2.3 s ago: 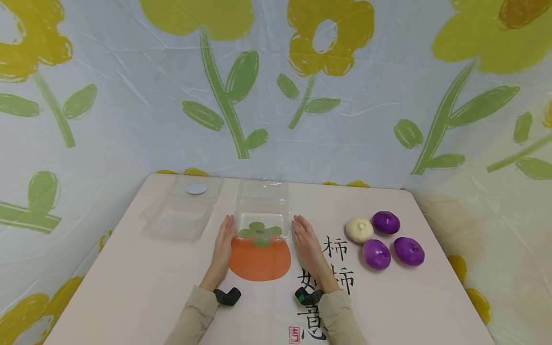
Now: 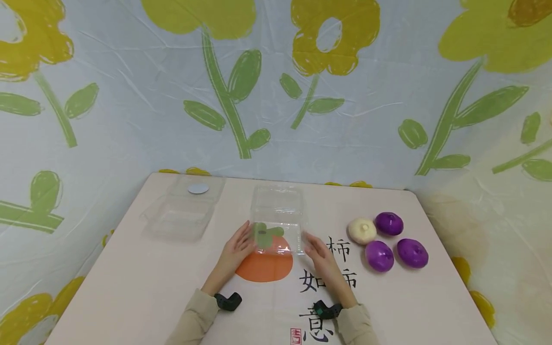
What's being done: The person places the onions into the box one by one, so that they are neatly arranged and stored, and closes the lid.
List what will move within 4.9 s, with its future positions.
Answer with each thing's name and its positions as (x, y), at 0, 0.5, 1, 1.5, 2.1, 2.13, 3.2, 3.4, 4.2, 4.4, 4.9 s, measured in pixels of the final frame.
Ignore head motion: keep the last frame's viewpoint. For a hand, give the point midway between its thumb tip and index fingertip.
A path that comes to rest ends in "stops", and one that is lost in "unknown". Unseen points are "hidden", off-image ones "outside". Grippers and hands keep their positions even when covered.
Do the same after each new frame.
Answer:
clear plastic clamshell box: (277, 228) (275, 241) stops
white onion: (361, 230) (361, 230) (361, 230) (361, 230) (361, 230) (361, 230) (359, 229) (359, 229) (360, 218) (357, 217) (344, 216)
left hand: (253, 234) (251, 248) stops
right hand: (307, 241) (308, 254) (310, 257) (322, 245) (367, 221) (367, 221) (364, 228) (363, 227) (365, 216) (361, 215) (345, 214)

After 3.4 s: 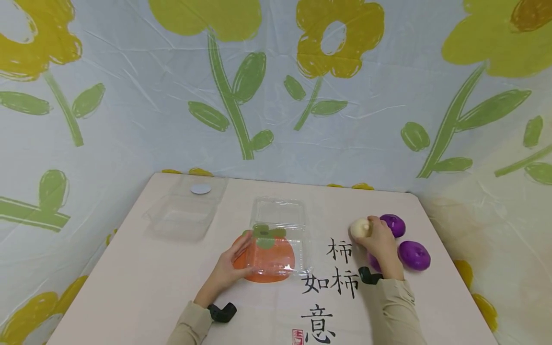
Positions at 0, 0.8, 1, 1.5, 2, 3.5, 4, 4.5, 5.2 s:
white onion: (361, 230) (363, 220) (359, 218) (346, 217) (327, 218) (268, 242) stops
right hand: (365, 228) (367, 218) (363, 216) (348, 215) (328, 216) (268, 245) (265, 244) (268, 245) (310, 232)

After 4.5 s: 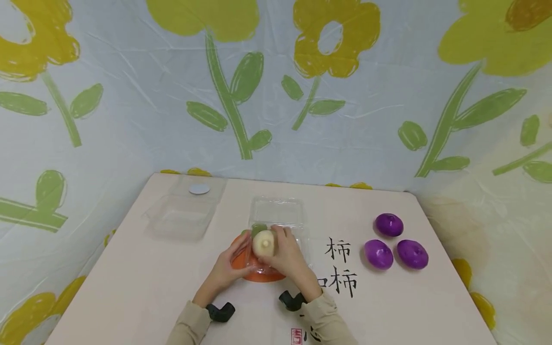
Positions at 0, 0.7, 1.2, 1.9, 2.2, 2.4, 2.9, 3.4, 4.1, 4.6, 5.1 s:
purple onion: (378, 254) (378, 254) (378, 254) (378, 254) (378, 254) (378, 253) (378, 253) (377, 251) (364, 239) (347, 228) (333, 224)
right hand: (266, 244) (308, 231) (366, 235) (392, 249) (389, 251) (385, 251) (381, 254) (380, 251) (368, 238) (349, 227) (334, 222)

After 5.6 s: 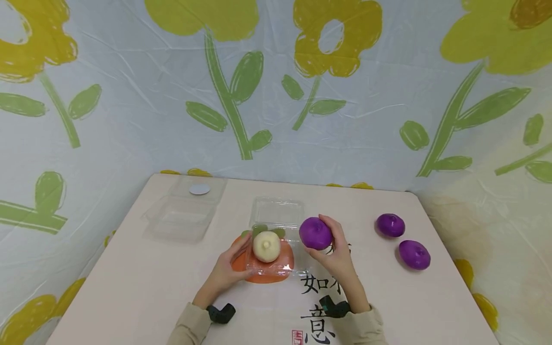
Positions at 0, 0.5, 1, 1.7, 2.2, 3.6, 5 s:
purple onion: (316, 234) (301, 247) (294, 252) stops
right hand: (315, 235) (297, 248) (292, 251) (289, 252) (288, 256) (312, 232) (308, 234)

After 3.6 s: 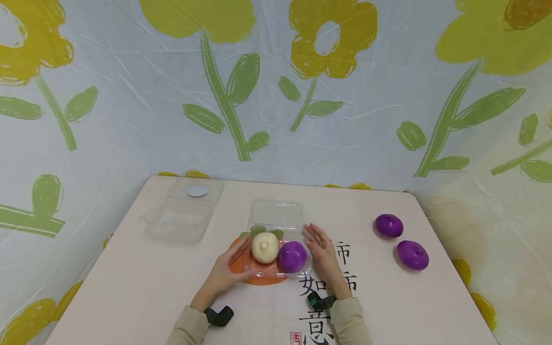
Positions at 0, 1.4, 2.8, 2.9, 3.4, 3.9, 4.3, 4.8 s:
right hand: (310, 233) (306, 235) (308, 232) (309, 232) (309, 231) (308, 236) (308, 240) (309, 247)

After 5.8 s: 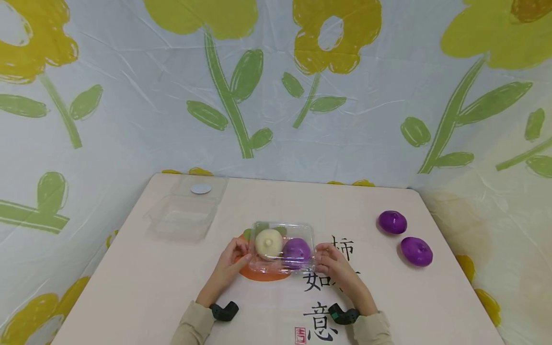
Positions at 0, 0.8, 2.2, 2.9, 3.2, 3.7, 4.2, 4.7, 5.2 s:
left hand: (249, 255) (256, 275) (262, 272) (260, 274) (260, 272) (244, 266) (251, 245) (260, 249) (260, 247)
right hand: (317, 254) (312, 275) (310, 277) (311, 277) (311, 276) (320, 268) (316, 247) (307, 250) (306, 248)

